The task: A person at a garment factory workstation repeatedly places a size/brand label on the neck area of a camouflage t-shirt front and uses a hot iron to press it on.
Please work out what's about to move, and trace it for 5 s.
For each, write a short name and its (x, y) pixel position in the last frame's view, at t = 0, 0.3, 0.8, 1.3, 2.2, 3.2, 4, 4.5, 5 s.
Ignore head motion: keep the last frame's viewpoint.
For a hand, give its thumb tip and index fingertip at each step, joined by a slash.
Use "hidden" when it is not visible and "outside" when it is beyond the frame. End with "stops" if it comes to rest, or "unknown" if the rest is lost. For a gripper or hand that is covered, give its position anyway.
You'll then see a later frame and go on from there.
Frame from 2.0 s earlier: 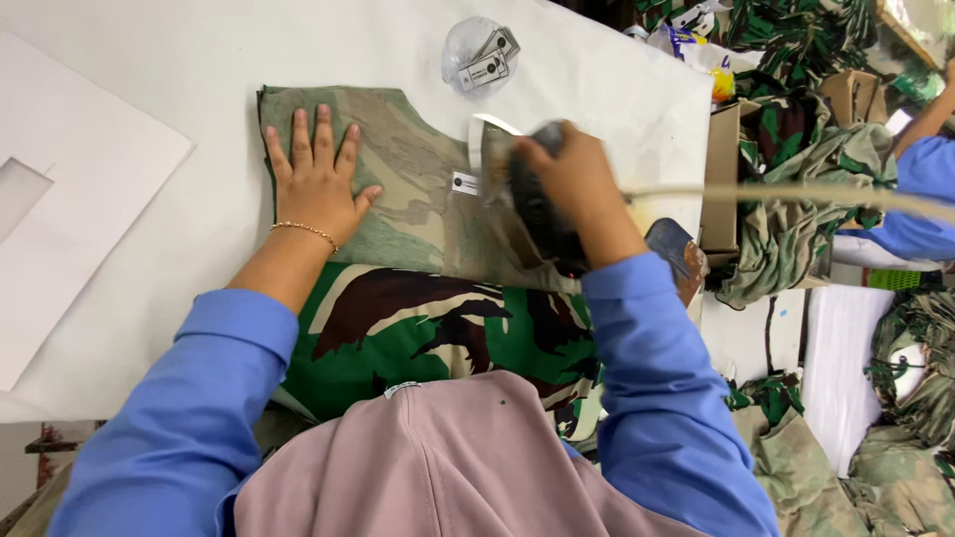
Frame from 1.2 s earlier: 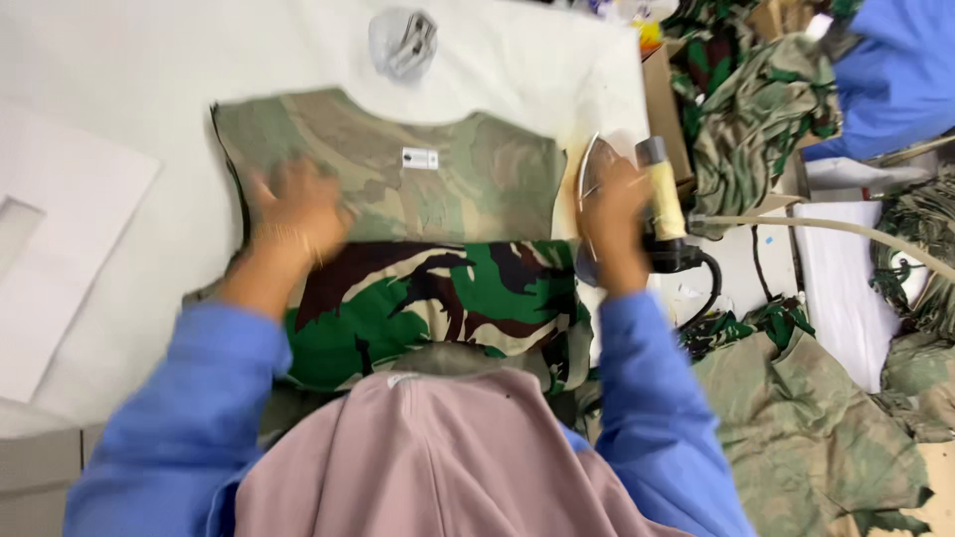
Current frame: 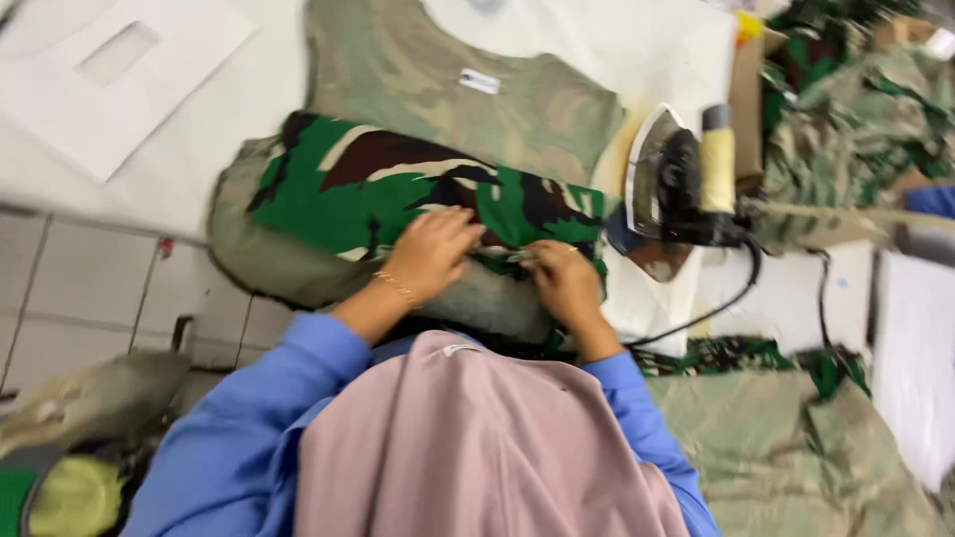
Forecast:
camouflage t-shirt panel: (425, 197) (430, 191) (422, 197) (427, 190) (454, 105) (449, 91) (452, 91) (454, 103) (445, 75)
left hand: (462, 266)/(480, 231) (472, 227)/(467, 233) (490, 243)/(477, 228) (382, 217)/(390, 206) (389, 37)/(380, 41) (442, 94)/(464, 60) (450, 97)/(453, 56) (422, 74)/(419, 32) (419, 66)/(417, 40)
right hand: (526, 263)/(524, 258) (536, 255)/(537, 252) (524, 264)/(540, 259) (552, 227)/(556, 226) (547, 91)/(559, 90) (463, 85)/(469, 46) (523, 101)/(532, 62) (552, 73)/(551, 67) outside

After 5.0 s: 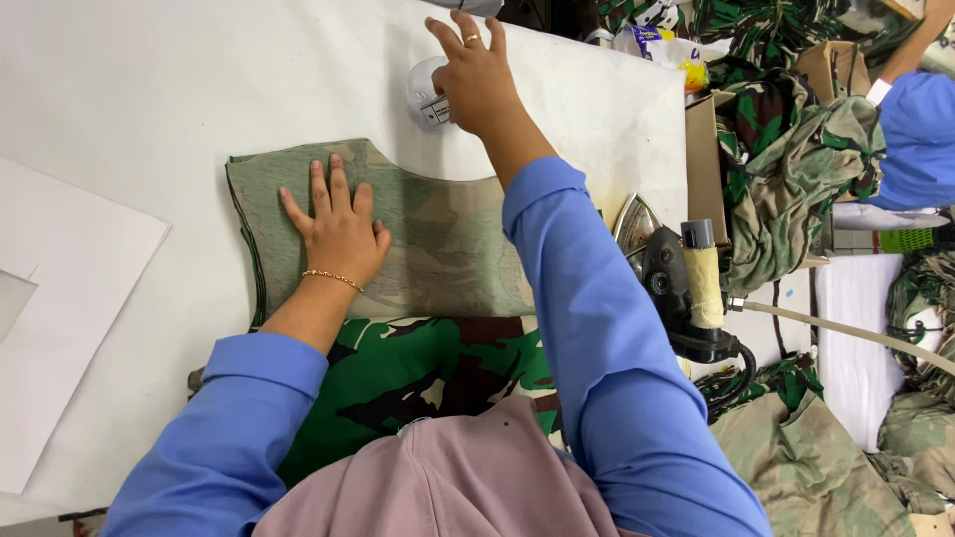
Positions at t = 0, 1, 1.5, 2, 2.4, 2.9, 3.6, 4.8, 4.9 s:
steam iron: (676, 280) (676, 280) (676, 280) (676, 280) (676, 280) (676, 280) (676, 280) (662, 275) (655, 276)
stack of white labels: (439, 107) (441, 244) (431, 274) (427, 273) (421, 269) (402, 208) (420, 223) stops
left hand: (375, 228)/(366, 198) (431, 225)/(458, 208) (441, 252)/(446, 291) (421, 247)/(422, 280) (435, 229)/(450, 259) (413, 223)/(400, 210) (427, 235)/(426, 206) stops
right hand: (460, 101)/(445, 101) (437, 257)/(458, 222) (449, 265)/(449, 253) (452, 266)/(453, 267) (450, 276)/(438, 278) (459, 220)/(462, 203) (455, 232)/(460, 205) (662, 237)/(685, 239) (654, 248)/(680, 231)

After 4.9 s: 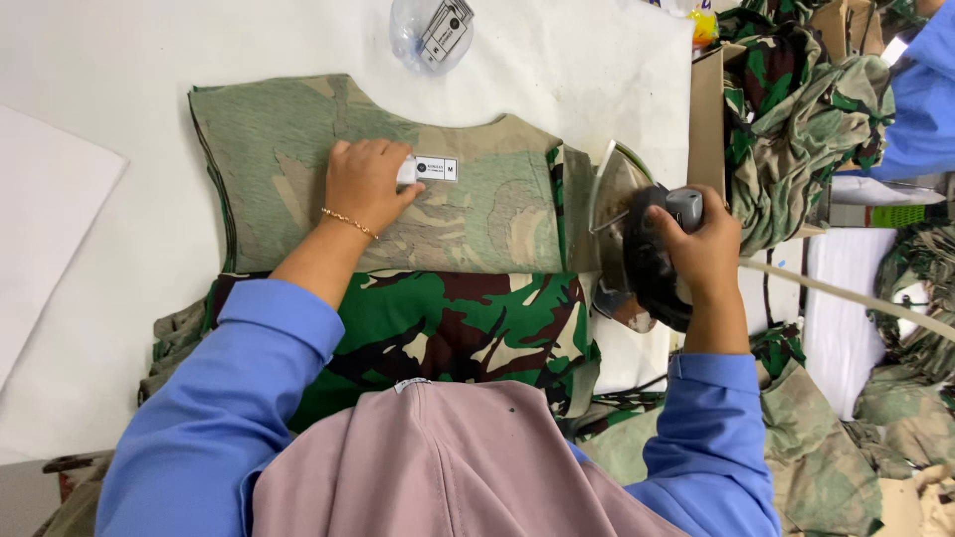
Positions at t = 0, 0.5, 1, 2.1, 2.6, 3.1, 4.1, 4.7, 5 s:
steam iron: (651, 239) (472, 186) (569, 209) (657, 235) stops
camouflage t-shirt panel: (430, 325) (430, 325) (430, 325) (410, 368) (436, 344) (421, 197) (409, 189) (391, 193) (399, 197)
stack of white labels: (406, 172) (283, 135) (333, 169) (435, 368) (290, 291) (320, 150) (308, 72) (238, 28) (415, 177)
left hand: (416, 188)/(410, 154) (310, 126)/(295, 115) (337, 173)/(330, 167) (445, 379)/(436, 359) (295, 304)/(284, 313) (333, 160)/(316, 165) (340, 88)/(298, 73) (216, 32)/(215, 2) (416, 177)/(425, 159)
right hand: (652, 208)/(681, 191) (444, 189)/(462, 149) (554, 158)/(584, 152) (475, 346)/(484, 351) (584, 322)/(553, 301) (526, 164)/(526, 169) (526, 137)/(523, 118) (442, 174)/(431, 132) (457, 181)/(455, 163)

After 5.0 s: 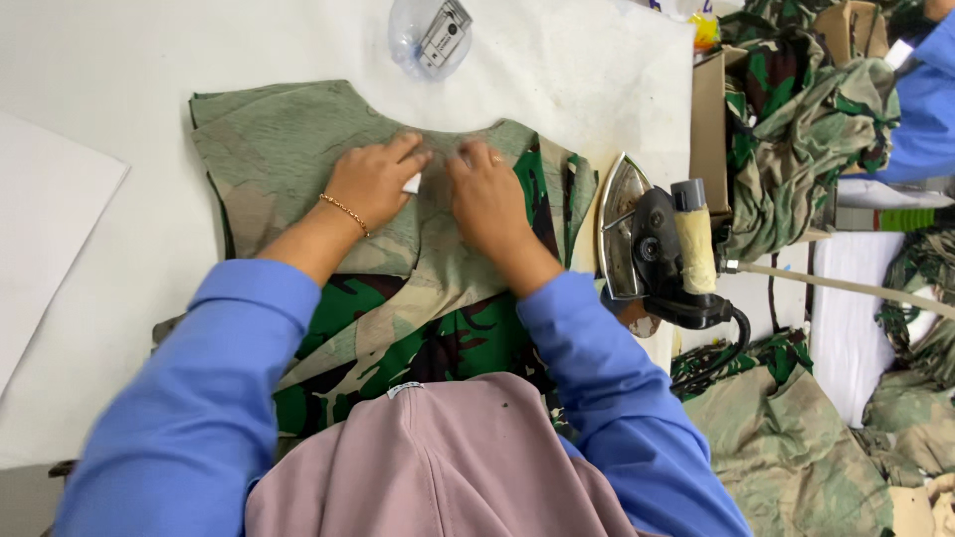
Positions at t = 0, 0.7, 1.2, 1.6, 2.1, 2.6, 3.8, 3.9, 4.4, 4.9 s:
stack of white labels: (412, 182) (412, 181) (411, 179) (412, 180) (411, 179) (413, 180) (339, 235) (379, 290) (412, 340) (402, 349)
left hand: (413, 182)/(422, 164) (418, 182)/(426, 153) (416, 182)/(427, 154) (419, 183)/(428, 155) (418, 181)/(427, 153) (419, 182)/(427, 155) (337, 196)/(386, 189) (382, 258)/(430, 246) (398, 291)/(444, 281) (433, 327)/(452, 314)
right hand: (454, 185)/(452, 168) (520, 170)/(512, 162) (577, 355)/(572, 339) (549, 180)/(544, 163) (513, 144)/(514, 135) (513, 149)/(521, 145) (479, 201)/(480, 178) (429, 291)/(428, 272) (420, 351)/(430, 345) (467, 317)/(452, 310)

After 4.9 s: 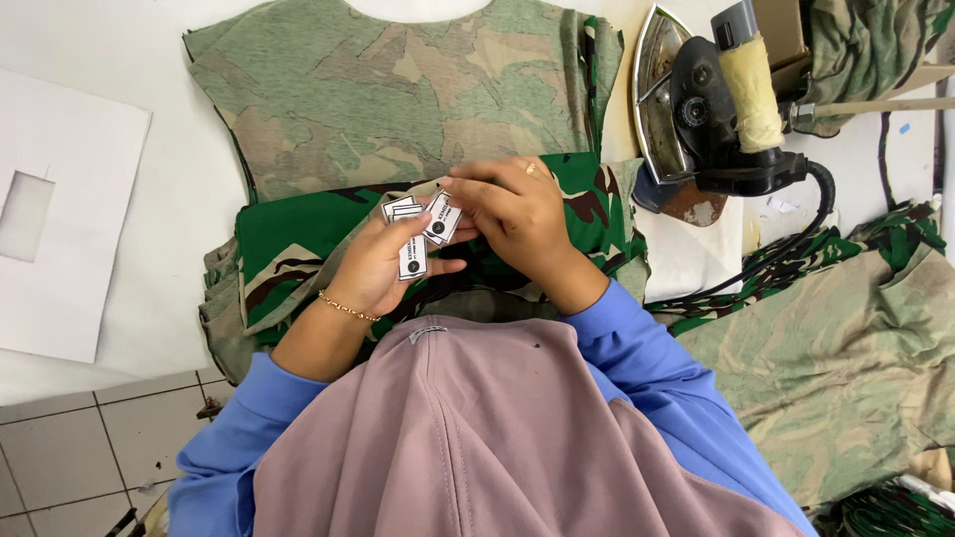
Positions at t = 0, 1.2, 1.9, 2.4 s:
stack of white labels: (407, 239) (400, 73) (402, 74) (274, 74)
white size label: (442, 218) (433, 56) (427, 60) (419, 49)
left hand: (433, 211)/(456, 200) (419, 97)/(408, 55) (412, 89)/(409, 56) (316, 84)/(307, 50)
right hand: (462, 192)/(444, 185) (449, 84)/(451, 47) (443, 85)/(446, 52) (674, 28)/outside

